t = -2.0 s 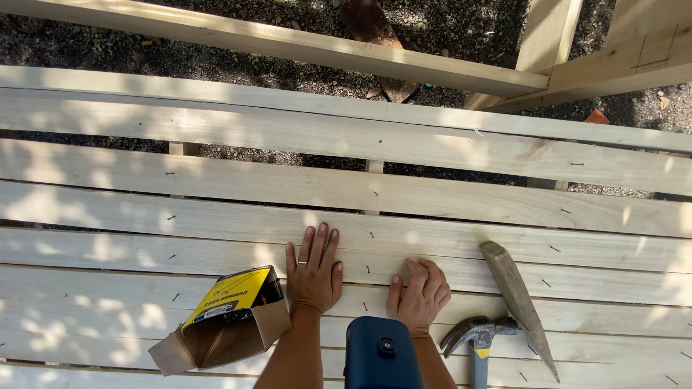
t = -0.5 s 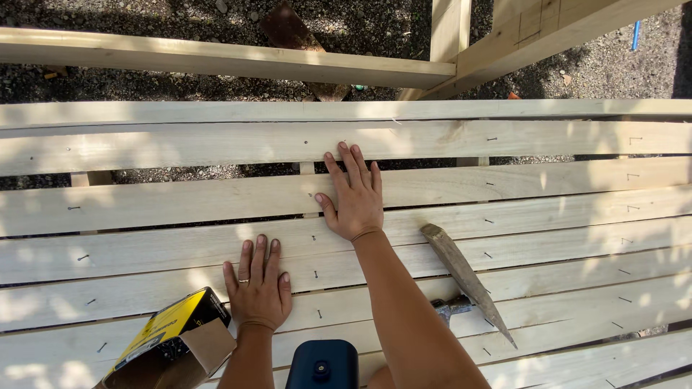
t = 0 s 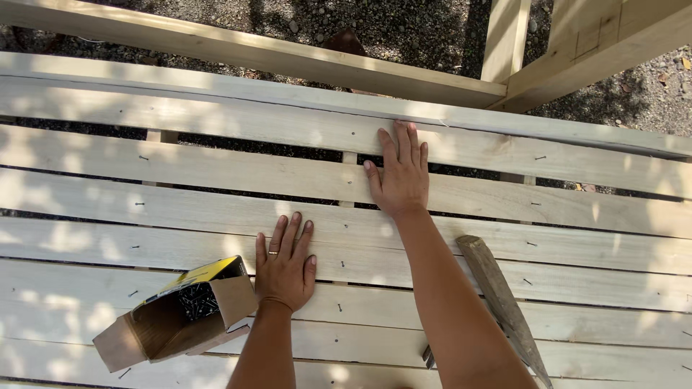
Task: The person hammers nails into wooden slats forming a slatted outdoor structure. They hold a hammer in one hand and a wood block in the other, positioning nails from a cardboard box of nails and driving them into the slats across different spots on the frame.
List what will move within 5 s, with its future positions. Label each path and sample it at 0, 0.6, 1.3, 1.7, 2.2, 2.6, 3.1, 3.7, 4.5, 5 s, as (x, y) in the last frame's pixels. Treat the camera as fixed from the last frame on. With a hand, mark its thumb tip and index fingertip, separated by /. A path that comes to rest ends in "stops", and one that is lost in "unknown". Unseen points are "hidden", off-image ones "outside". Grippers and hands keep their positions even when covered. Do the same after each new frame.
claw hammer with yellow and grey handle: (432, 357) (432, 357) (432, 357) (432, 357) (432, 357) (432, 357) (432, 357) (469, 379) (422, 260) (419, 232)
left hand: (310, 258)/(306, 224) (315, 167)/(307, 142) (321, 144)/(317, 120) (321, 137)/(317, 117) (320, 145)/(319, 114) (322, 143)/(321, 114) (337, 149)/(322, 114) (337, 151)/(322, 116) (327, 147)/(321, 117) (325, 152)/(319, 126)
right hand: (369, 162)/(381, 134) (374, 155)/(380, 127) (375, 156)/(381, 131) (375, 151)/(380, 127) (374, 159)/(381, 130) (379, 156)/(382, 130) (375, 153)/(380, 127) (449, 356)/(425, 328) (405, 261)/(454, 241) (415, 248)/(407, 252)

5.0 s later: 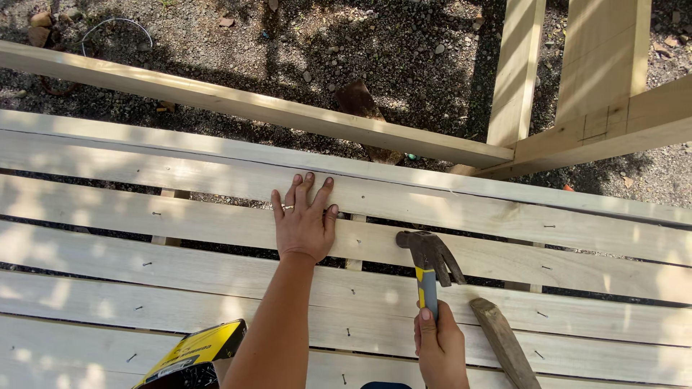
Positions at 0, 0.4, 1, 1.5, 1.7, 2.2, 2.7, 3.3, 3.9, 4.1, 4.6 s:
claw hammer with yellow and grey handle: (428, 297) (411, 305) (426, 316) (389, 306) (405, 280) (390, 267) (454, 287) stops
left hand: (334, 206)/(329, 180) (334, 203)/(330, 178) (334, 197)/(331, 171) (333, 195)/(333, 169) (332, 195)/(333, 171) (331, 194)/(334, 168) (330, 195)/(333, 170) (329, 233)/(322, 205) (332, 236)/(321, 204) (330, 236)/(318, 209) (334, 232)/(322, 200)
right hand: (423, 307)/(414, 309) (399, 309)/(403, 314) (413, 300)/(420, 291) (387, 283)/(401, 275) (395, 272)/(407, 275) (391, 273)/(405, 284) (415, 268)/(425, 247) (383, 274)/(392, 247) (391, 242)/(402, 233) (392, 241)/(399, 233) (393, 240)/(393, 218)

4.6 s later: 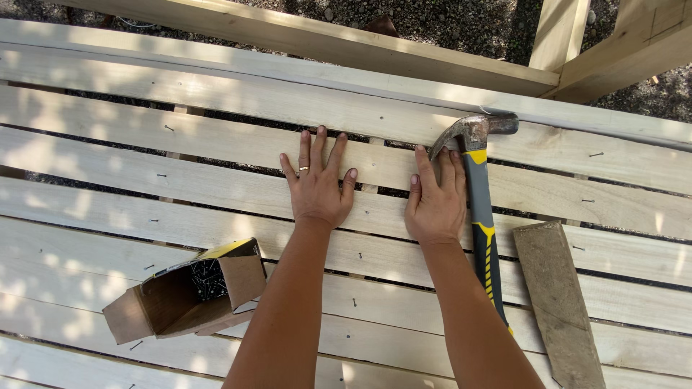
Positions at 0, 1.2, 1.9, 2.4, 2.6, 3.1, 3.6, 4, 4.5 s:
tapered wooden wedge block: (558, 305) (558, 305) (558, 305) (586, 283) (640, 252) (467, 218) (394, 219) (348, 242) (320, 231)
left hand: (352, 169)/(341, 135) (354, 168)/(344, 137) (343, 174)/(332, 142) (352, 173)/(338, 134) (349, 168)/(339, 128) (351, 155)/(342, 121) (348, 147)/(344, 118) (319, 266)/(338, 204) (353, 240)/(327, 220)
right hand: (416, 177)/(417, 153) (397, 180)/(418, 153) (403, 176)/(415, 153) (542, 251)/(616, 229) (608, 241)/outside (495, 214)/(539, 201) (364, 226)/(431, 200) (309, 241)/(363, 217) (447, 205)/(488, 189)

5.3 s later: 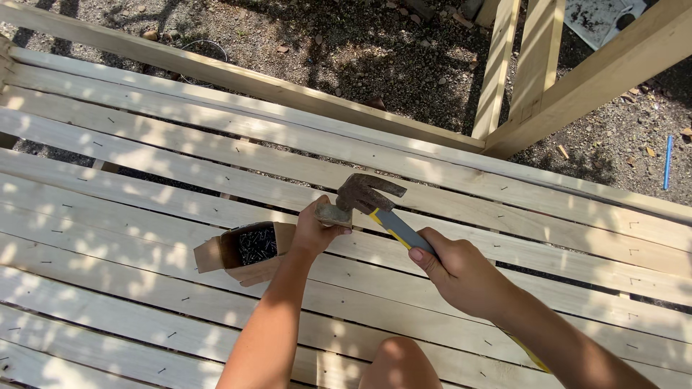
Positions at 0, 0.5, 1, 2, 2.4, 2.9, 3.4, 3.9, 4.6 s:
claw hammer with yellow and grey handle: (416, 243) (418, 236) (427, 232) (369, 280) (379, 281) (416, 253) (410, 219) (390, 240) (426, 267)
tapered wooden wedge block: (334, 217) (335, 217) (336, 219) (330, 244) (334, 245) (333, 234) (337, 226) (338, 221) (338, 172)
left hand: (351, 231)/(332, 215) (353, 227)/(341, 212) (352, 229)/(335, 216) (325, 224)/(330, 228) (338, 247)/(333, 234) (336, 240)/(331, 226) (345, 238)/(332, 221) (348, 235)/(333, 217) (333, 195)/(335, 176)
right hand: (410, 246)/(420, 255) (414, 247)/(425, 263) (423, 241)/(425, 254) (366, 300)/(374, 289) (374, 295)/(382, 280) (410, 261)/(420, 265) (395, 222)/(405, 224) (382, 243)/(394, 245) (416, 266)/(424, 278)

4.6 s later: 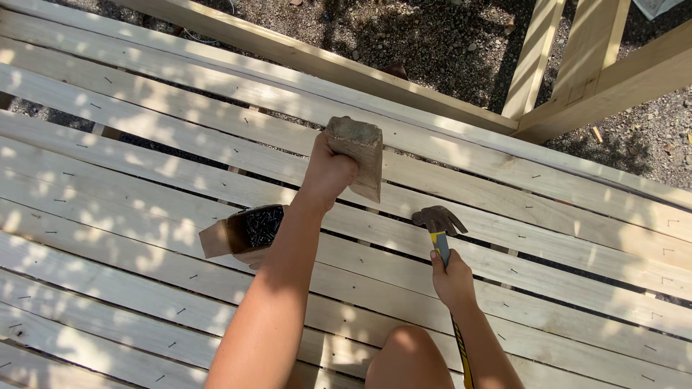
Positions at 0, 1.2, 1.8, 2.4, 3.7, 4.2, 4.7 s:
claw hammer with yellow and grey handle: (443, 257) (445, 283) (436, 273) (425, 277) (482, 264) (477, 267) (477, 267)
tapered wooden wedge block: (358, 155) (331, 221) (315, 253) (316, 269) (304, 239) (297, 242) (303, 276)
left hand: (350, 178)/(353, 157) (332, 225)/(327, 222) (320, 260)/(316, 254) (326, 264)/(313, 263) (299, 241)/(297, 238) (301, 241)/(292, 241) (312, 267)/(307, 264)
right hand: (432, 253)/(439, 266) (430, 280)/(436, 279) (420, 267)/(427, 274) (405, 276)/(413, 276) (457, 242)/(476, 236) (376, 231)/(386, 203) (379, 234)/(385, 211)

